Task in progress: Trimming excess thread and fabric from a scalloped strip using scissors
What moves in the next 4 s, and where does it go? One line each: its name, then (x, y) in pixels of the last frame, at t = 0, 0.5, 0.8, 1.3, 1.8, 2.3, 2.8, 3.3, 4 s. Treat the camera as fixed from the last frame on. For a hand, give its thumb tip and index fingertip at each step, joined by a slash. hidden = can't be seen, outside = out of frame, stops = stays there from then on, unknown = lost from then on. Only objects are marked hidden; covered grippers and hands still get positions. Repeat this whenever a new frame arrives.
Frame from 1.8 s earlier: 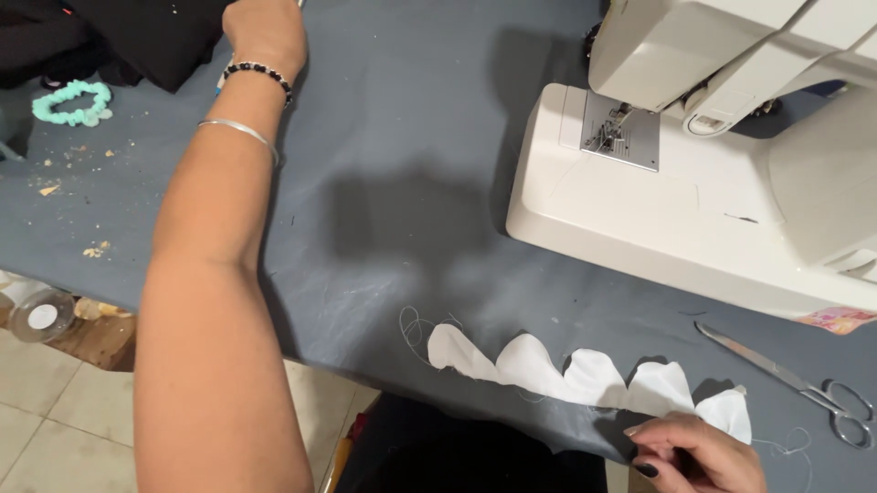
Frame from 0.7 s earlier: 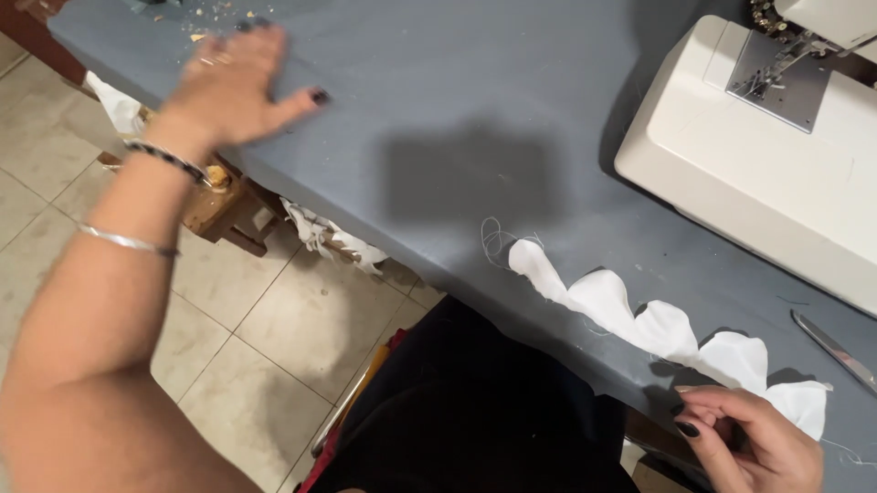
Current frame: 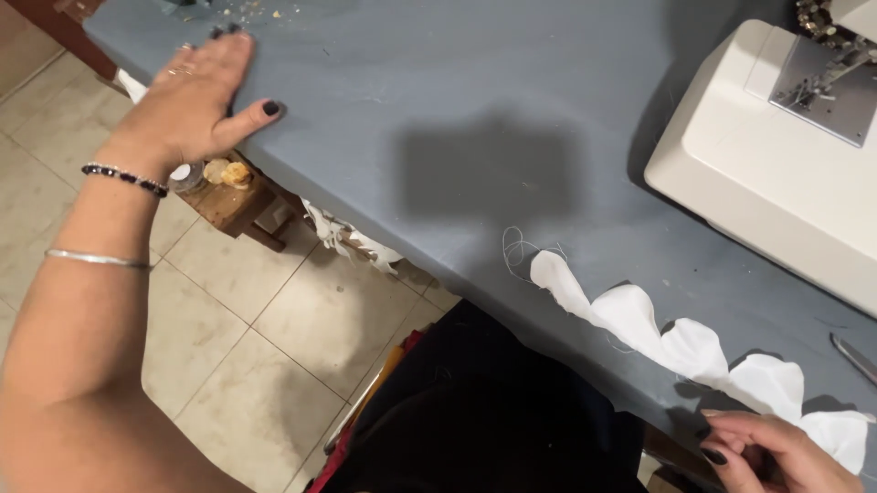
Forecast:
mate cup with red straw: outside outside outside outside outside outside outside (510, 373) (525, 415)
left hand: (273, 108)/(247, 39) (357, 66)/(315, 9) (340, 101)/(288, 28) (273, 113)/(247, 49) (181, 34)/(190, 28) unknown
right hand: (710, 445)/(708, 409) (720, 444)/(719, 407) (714, 444)/(707, 408) (713, 443)/(706, 401) (712, 436)/(706, 399) (711, 430)/(708, 400) (698, 428)/(700, 406) (701, 441)/(704, 412) (705, 437)/(709, 408)

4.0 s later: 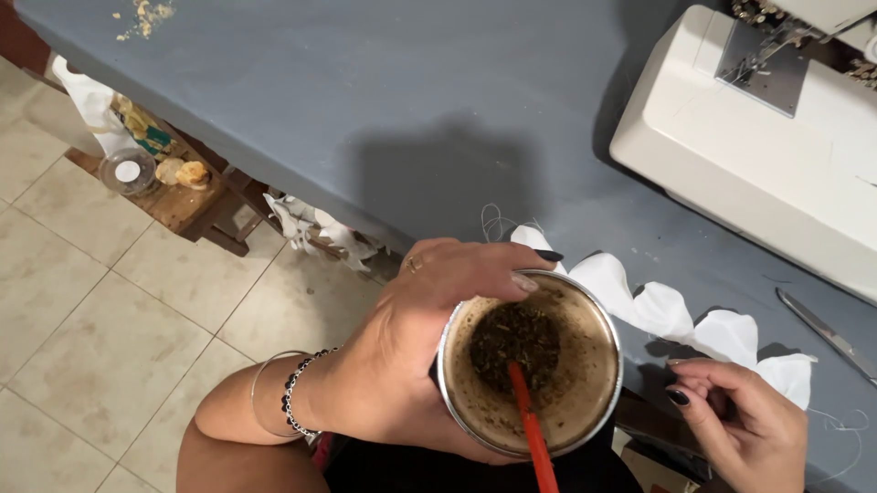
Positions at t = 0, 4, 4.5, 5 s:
piece of toasted bread: (193, 174) (160, 158) (149, 161) (210, 285)
left hand: (534, 459)/(521, 288) (213, 177)/(184, 165) (170, 166)/(151, 164) (136, 328)/(162, 269)

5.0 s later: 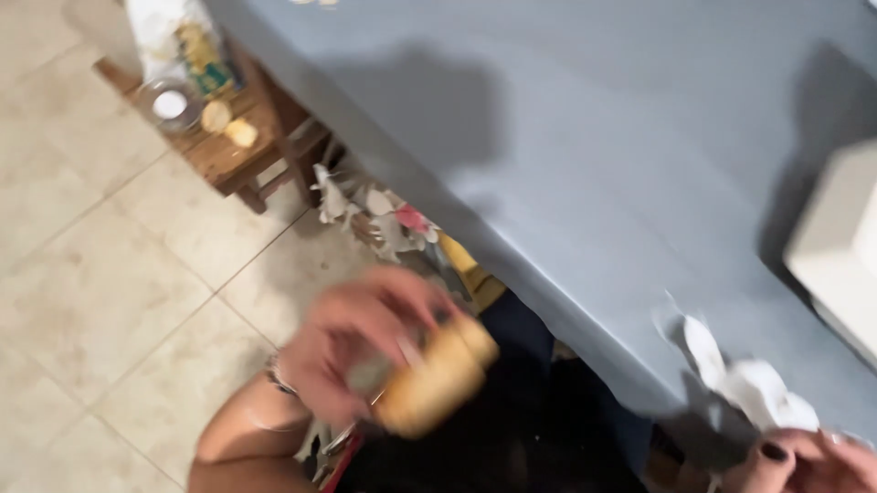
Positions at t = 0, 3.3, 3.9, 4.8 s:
piece of toasted bread: (436, 374) outside hidden hidden
right hand: (773, 447)/(828, 438) outside (636, 488)/(648, 460) outside

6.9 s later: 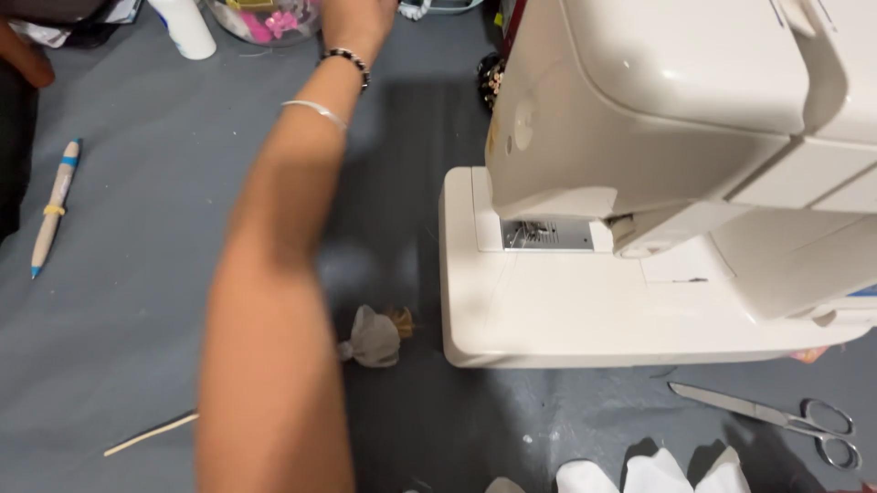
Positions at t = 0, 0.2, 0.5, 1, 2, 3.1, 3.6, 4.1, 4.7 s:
white scalloped fabric strip: (589, 479) (589, 479) (589, 479) (589, 479) (589, 479) (589, 479) (589, 479) outside outside
metal scissors: (778, 418) (778, 418) (778, 418) (778, 418) (778, 418) (783, 420) (793, 363) outside outside
clear glue bottle: hidden (360, 65) (304, 265) (337, 265) hidden hidden hidden hidden hidden

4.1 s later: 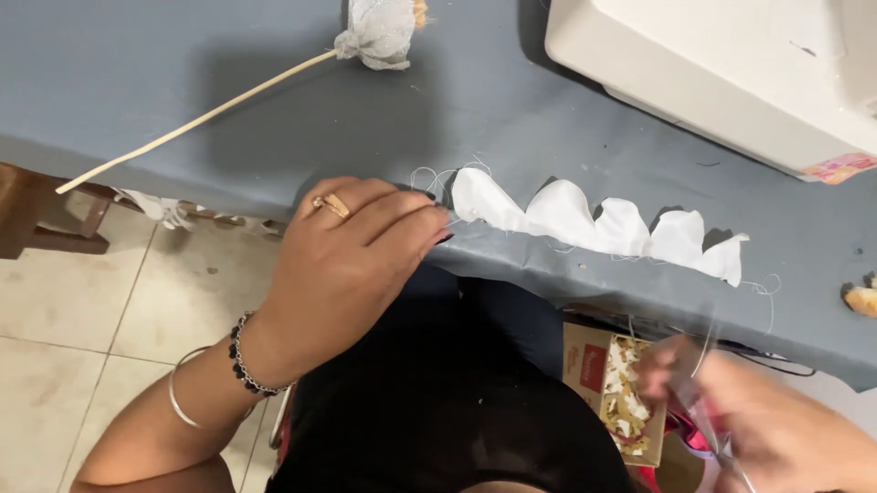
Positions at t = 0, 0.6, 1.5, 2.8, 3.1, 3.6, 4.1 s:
white scalloped fabric strip: (617, 230) (605, 226) (612, 226) (605, 220) stops
metal scissors: (699, 397) (558, 330) (521, 156) (541, 336) (522, 318) (506, 298) (508, 301)
left hand: (439, 218)/(437, 224) (421, 221)/(417, 211) (394, 274)/(399, 272) (428, 221)/(424, 224) (421, 222)/(418, 230) (413, 228)/(424, 232) (411, 231)/(426, 232)
right hand: (694, 435)/(663, 384) (575, 397)/(572, 371) (496, 224)/(514, 225) (583, 427)/(566, 385) (537, 400)/(544, 366) (520, 381)/(534, 357) (504, 385)/(529, 353)

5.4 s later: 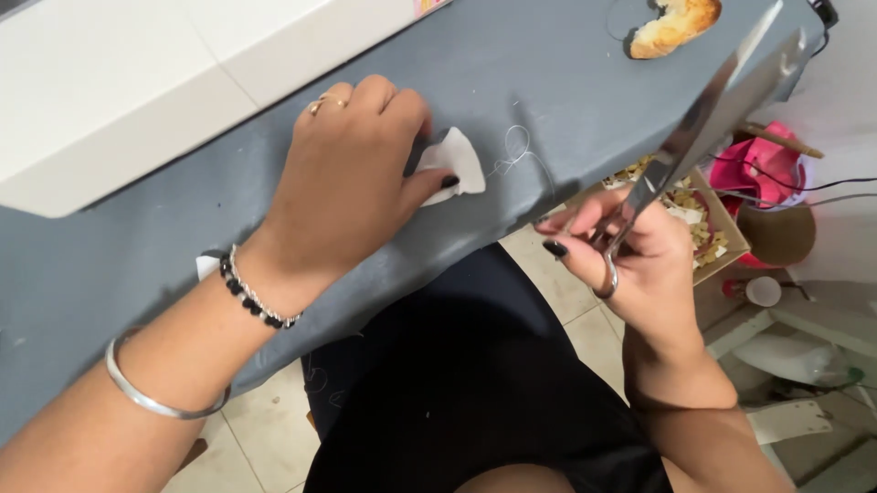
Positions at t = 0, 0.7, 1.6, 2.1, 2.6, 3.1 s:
white scalloped fabric strip: (441, 171) (423, 184) (318, 276) (347, 234) (351, 245) (358, 242)
metal scissors: (665, 164) (456, 152) outside (551, 278) (530, 250) (529, 247)
left hand: (444, 177)/(413, 141) (388, 208)/(403, 188) (474, 164)/(475, 174) (472, 143)/(428, 152) (480, 159)/(431, 163) (483, 148)/(468, 179)
right hand: (556, 244)/(577, 231) (501, 185)/(515, 173) outside (565, 370)/(585, 330) (535, 326)/(560, 308) (526, 319)/(564, 311)

